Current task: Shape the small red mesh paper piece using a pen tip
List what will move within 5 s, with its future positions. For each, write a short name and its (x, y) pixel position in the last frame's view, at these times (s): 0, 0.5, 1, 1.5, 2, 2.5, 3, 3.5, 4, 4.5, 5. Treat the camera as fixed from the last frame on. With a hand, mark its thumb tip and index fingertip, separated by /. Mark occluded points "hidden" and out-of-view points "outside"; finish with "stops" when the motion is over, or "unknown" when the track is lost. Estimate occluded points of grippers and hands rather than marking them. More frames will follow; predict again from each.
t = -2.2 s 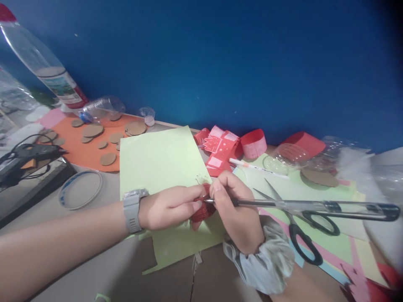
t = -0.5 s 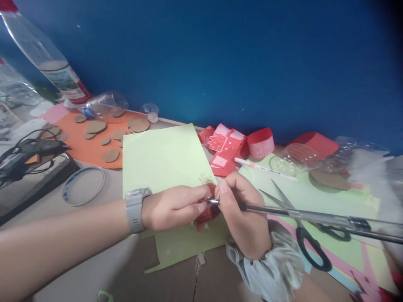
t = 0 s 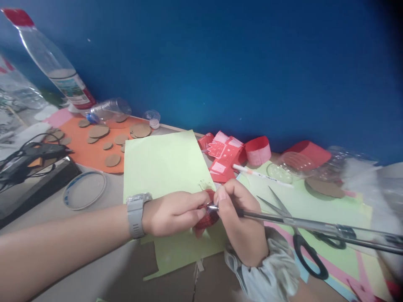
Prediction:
clear pen with black cap: (305, 224) (306, 223) (307, 237) (303, 229) (306, 232) (311, 226) (309, 230) (310, 230) stops
left hand: (209, 214)/(202, 224) (209, 214)/(202, 224) (208, 212)/(206, 224) (207, 213)/(204, 223) (210, 208)/(207, 219) (210, 207)/(216, 221) (210, 208)/(207, 224) (209, 208)/(207, 224) (209, 208)/(208, 223) (209, 208)/(207, 225) (210, 212)/(207, 226)
right hand: (219, 189)/(223, 208) (219, 189)/(223, 208) (221, 190)/(224, 211) (220, 189)/(222, 207) (222, 189)/(223, 209) (225, 185)/(224, 205) (222, 189)/(225, 207) (222, 189)/(225, 206) (221, 187)/(225, 206) (223, 186)/(225, 206) (228, 184)/(228, 205)

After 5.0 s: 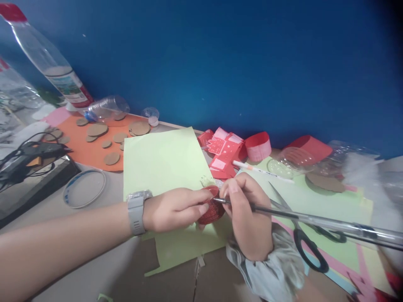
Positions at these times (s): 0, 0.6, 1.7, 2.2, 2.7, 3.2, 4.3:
clear pen with black cap: (312, 220) (309, 223) (306, 218) (307, 216) (313, 213) (309, 217) (298, 214)
right hand: (228, 180)/(229, 200) (225, 184)/(225, 201) (221, 186)/(231, 203) (222, 184)/(224, 203) (228, 180)/(227, 200) (225, 182)/(227, 203) (223, 185)/(228, 200)

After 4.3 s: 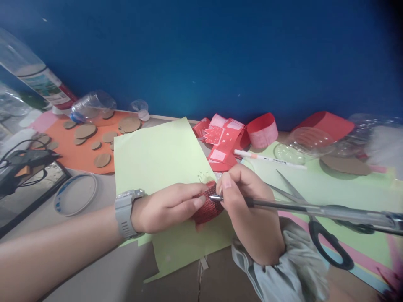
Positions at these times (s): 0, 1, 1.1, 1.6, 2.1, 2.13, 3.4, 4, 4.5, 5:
clear pen with black cap: (315, 211) (323, 211) (323, 208) (322, 206) (320, 204) (319, 205) (313, 205) (310, 206) (312, 199) (320, 199)

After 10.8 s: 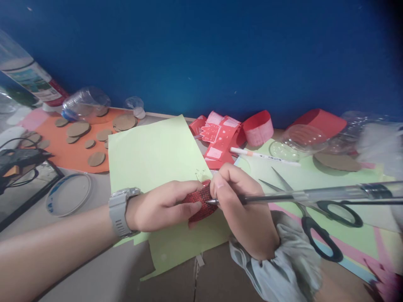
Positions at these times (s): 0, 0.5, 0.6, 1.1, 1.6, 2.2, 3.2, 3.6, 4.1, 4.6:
clear pen with black cap: (309, 195) (309, 193) (308, 194) (309, 187) (303, 187) (305, 191) (306, 190) (303, 186) stops
left hand: (203, 205)/(201, 217) (203, 204)/(201, 216) (203, 205)/(201, 217) (203, 206)/(201, 215) (203, 214)/(199, 219) stops

